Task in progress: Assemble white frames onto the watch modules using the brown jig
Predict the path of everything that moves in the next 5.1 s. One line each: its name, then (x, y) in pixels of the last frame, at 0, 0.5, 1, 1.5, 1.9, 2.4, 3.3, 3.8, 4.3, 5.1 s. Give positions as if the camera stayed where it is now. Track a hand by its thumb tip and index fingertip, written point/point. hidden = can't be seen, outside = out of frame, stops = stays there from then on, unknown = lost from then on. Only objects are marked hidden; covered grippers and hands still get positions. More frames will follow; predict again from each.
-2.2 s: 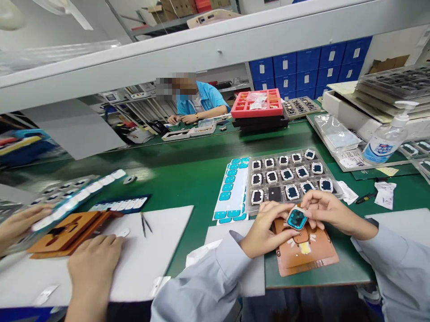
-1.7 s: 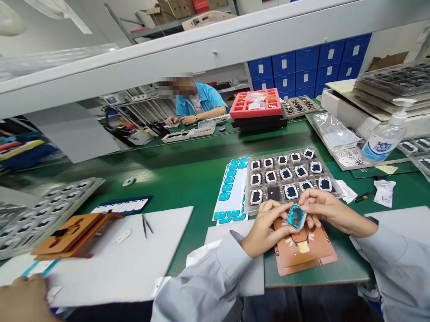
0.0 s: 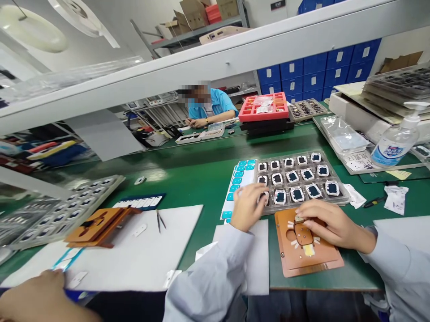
teal adhesive film piece: hidden hidden hidden hidden (231, 191) (290, 219) (298, 217) (300, 227) (302, 227) (301, 231)
left hand: (261, 195)/(264, 190) (239, 199)/(229, 193) (238, 201)/(228, 196) (238, 205)/(228, 199) (238, 195)/(231, 187) (288, 220)/(293, 215) (267, 201)/(265, 197) (268, 202)/(265, 205) stops
right hand: (308, 222)/(298, 218) (309, 222)/(299, 220) (308, 222)/(298, 222) (307, 221)/(299, 224) (307, 218)/(301, 222) (303, 222)/(295, 219) (310, 213)/(304, 218) (313, 219)/(305, 225) (305, 219)/(306, 225) (306, 223)/(308, 228)

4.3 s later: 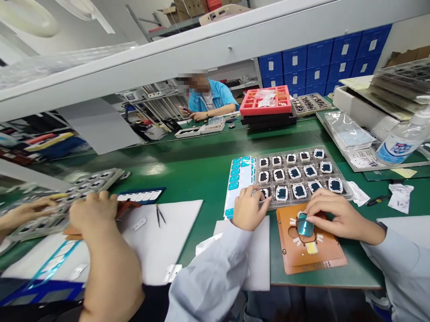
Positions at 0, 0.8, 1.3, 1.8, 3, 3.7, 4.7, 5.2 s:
white watch frame: (265, 192) (265, 192) (265, 192) (265, 192) (305, 228) (316, 208) (315, 214) (315, 217)
teal adhesive film piece: (305, 225) (303, 229) (305, 221) (304, 225) (307, 234) stops
left hand: (269, 198)/(264, 202) (268, 198)/(265, 201) (269, 198)/(265, 201) (268, 198)/(263, 201) (296, 242)/(295, 229) (304, 258)/(309, 239) (307, 256)/(310, 237) (308, 259)/(311, 238)
right hand: (308, 217)/(309, 223) (308, 221)/(310, 226) (312, 219)/(312, 220) (311, 222)/(301, 219) (310, 228)/(306, 225) (309, 200)/(304, 200) (322, 228)/(316, 219) (322, 225)/(316, 218)

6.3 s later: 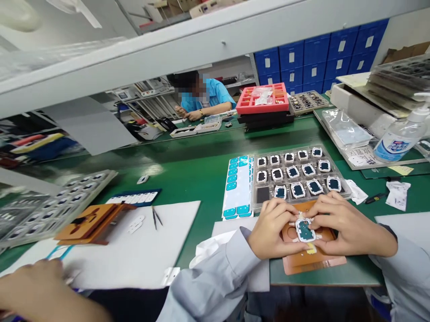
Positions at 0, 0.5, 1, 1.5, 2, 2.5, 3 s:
white watch frame: (305, 230) (310, 229) (324, 204) (323, 206) (296, 217) (266, 192) (266, 194)
teal adhesive film piece: (305, 231) (310, 231) (321, 205) (323, 206) hidden hidden hidden
left hand: (313, 253)/(299, 225) (316, 261)/(312, 214) (311, 253)/(314, 213) (299, 229)/(303, 215) (296, 227)/(298, 220) (269, 200)/(266, 199) (270, 198)/(269, 192)
right hand: (315, 238)/(314, 233) (313, 236)/(310, 228) (325, 211)/(325, 196) (332, 208)/(313, 197) (307, 227)/(298, 211) (310, 220)/(304, 212) (311, 221)/(304, 217)

